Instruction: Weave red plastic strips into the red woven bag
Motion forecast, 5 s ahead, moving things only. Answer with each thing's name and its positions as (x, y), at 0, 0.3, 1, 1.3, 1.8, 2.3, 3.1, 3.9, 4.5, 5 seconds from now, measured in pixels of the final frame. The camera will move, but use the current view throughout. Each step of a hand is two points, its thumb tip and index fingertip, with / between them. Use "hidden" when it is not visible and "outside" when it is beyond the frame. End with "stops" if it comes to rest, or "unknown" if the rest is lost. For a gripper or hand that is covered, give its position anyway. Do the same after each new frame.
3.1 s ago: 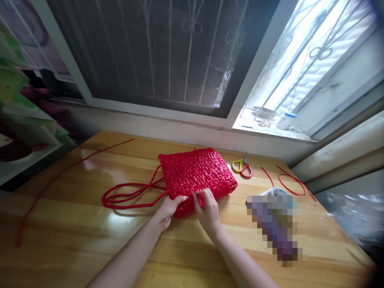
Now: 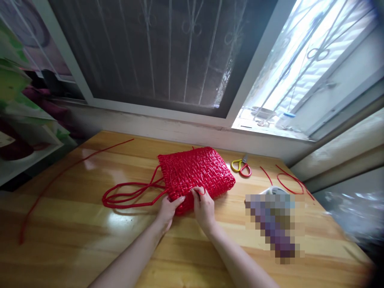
red plastic weaving strip: (201, 191) (202, 191) (198, 192) (198, 191) (200, 191) (195, 192) (199, 191) (168, 208) (146, 223) (156, 215)
left hand: (186, 197)/(184, 191) (187, 198)/(184, 191) (183, 195)/(183, 191) (184, 195)/(183, 190) (185, 196)/(184, 192) (187, 195)/(185, 190) (178, 193)/(175, 204) (164, 210)/(155, 220) (127, 235)/(111, 245) (127, 238)/(128, 238)

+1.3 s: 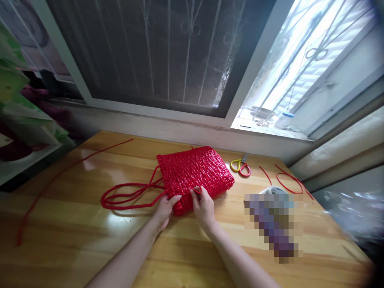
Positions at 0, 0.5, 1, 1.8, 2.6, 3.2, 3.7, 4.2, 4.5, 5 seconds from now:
red plastic weaving strip: (197, 191) (199, 191) (194, 192) (199, 191) (167, 208) (145, 223) (155, 215) (153, 217) (162, 211) (188, 207)
left hand: (183, 195)/(183, 190) (184, 196)/(183, 192) (186, 195)/(184, 190) (177, 194)/(174, 204) (163, 211)/(155, 220) (126, 236)/(110, 246) (126, 239)/(127, 239) unknown
right hand: (194, 191)/(193, 193) (194, 191)/(192, 191) (191, 193)/(192, 196) (191, 191)/(191, 196) (194, 198)/(195, 186) (196, 193)/(190, 185) (196, 195)/(191, 191) (195, 196)/(188, 193) (195, 199)/(190, 194) (173, 246)/(164, 240)

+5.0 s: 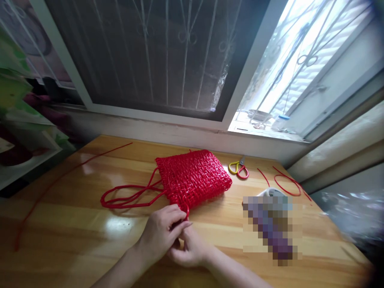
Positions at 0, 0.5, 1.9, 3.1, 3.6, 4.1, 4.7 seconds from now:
red plastic weaving strip: (186, 210) (189, 217) (187, 200) (185, 204) (181, 202) (183, 200) (152, 223)
left hand: (188, 222)/(186, 228) (187, 233)/(187, 234) (175, 210)/(178, 196) (172, 206)/(172, 201) (170, 207)/(171, 200) (168, 205)/(170, 200) (136, 235)/(139, 231)
right hand: (171, 249)/(162, 244) (172, 243)/(167, 247) (185, 199)/(187, 205) (185, 203)/(181, 202) (185, 206)/(179, 198) (185, 204)/(181, 199) (183, 204)/(181, 196)

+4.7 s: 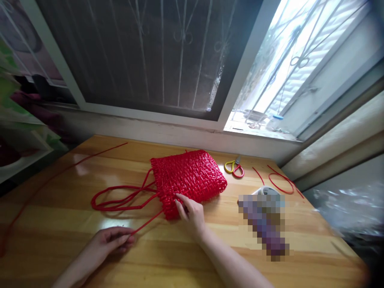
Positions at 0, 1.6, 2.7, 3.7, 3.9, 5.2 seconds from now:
red plastic weaving strip: (147, 223) (152, 218) (155, 204) (159, 211) stops
left hand: (130, 236)/(133, 233) (148, 227)/(149, 221) (158, 197)/(158, 197) (167, 197)/(166, 193) stops
right hand: (179, 203)/(176, 196) (188, 201)/(184, 194) (187, 202)/(182, 195) (183, 204)/(178, 197) stops

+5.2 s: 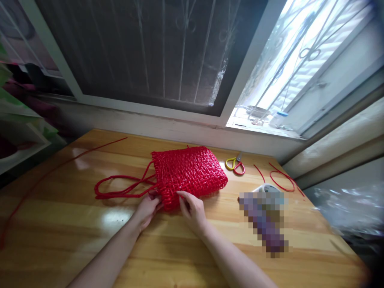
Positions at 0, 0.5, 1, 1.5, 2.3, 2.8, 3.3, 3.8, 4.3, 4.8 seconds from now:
red plastic weaving strip: (158, 206) (167, 207) (177, 209) (189, 211) (210, 234) (203, 210) (197, 195) (202, 191) (202, 192) (197, 225)
left hand: (167, 196)/(165, 191) (173, 195)/(172, 187) (171, 202)/(173, 195) (163, 200)/(169, 190) (173, 201)/(179, 197) (174, 198)/(178, 196) (187, 206)/(182, 194) (185, 203)/(182, 198) (184, 204)/(182, 197) (178, 198)/(179, 196)
right hand: (182, 201)/(177, 193) (181, 201)/(176, 194) (175, 206)/(178, 207) (196, 211)/(204, 223) (228, 232)/(226, 228) (192, 214)/(189, 214) (193, 193)/(192, 198) (216, 185)/(216, 190) (212, 185)/(207, 181) (200, 209)/(194, 203)

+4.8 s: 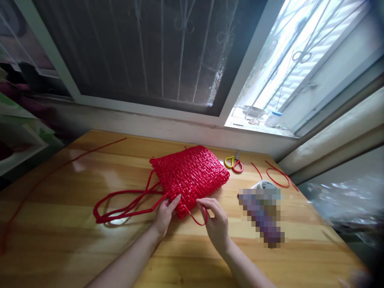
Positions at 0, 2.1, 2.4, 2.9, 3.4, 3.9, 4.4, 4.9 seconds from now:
red plastic weaving strip: (201, 222) (196, 200) (196, 198) (196, 198) (196, 199) (196, 197) (195, 204) (203, 189)
right hand: (203, 206)/(198, 201) (197, 199)/(193, 190) (198, 198)/(192, 192) (198, 198)/(192, 193) (195, 198)/(193, 195) (207, 196)/(204, 194) (205, 190)/(204, 190) (211, 174)/(212, 175)

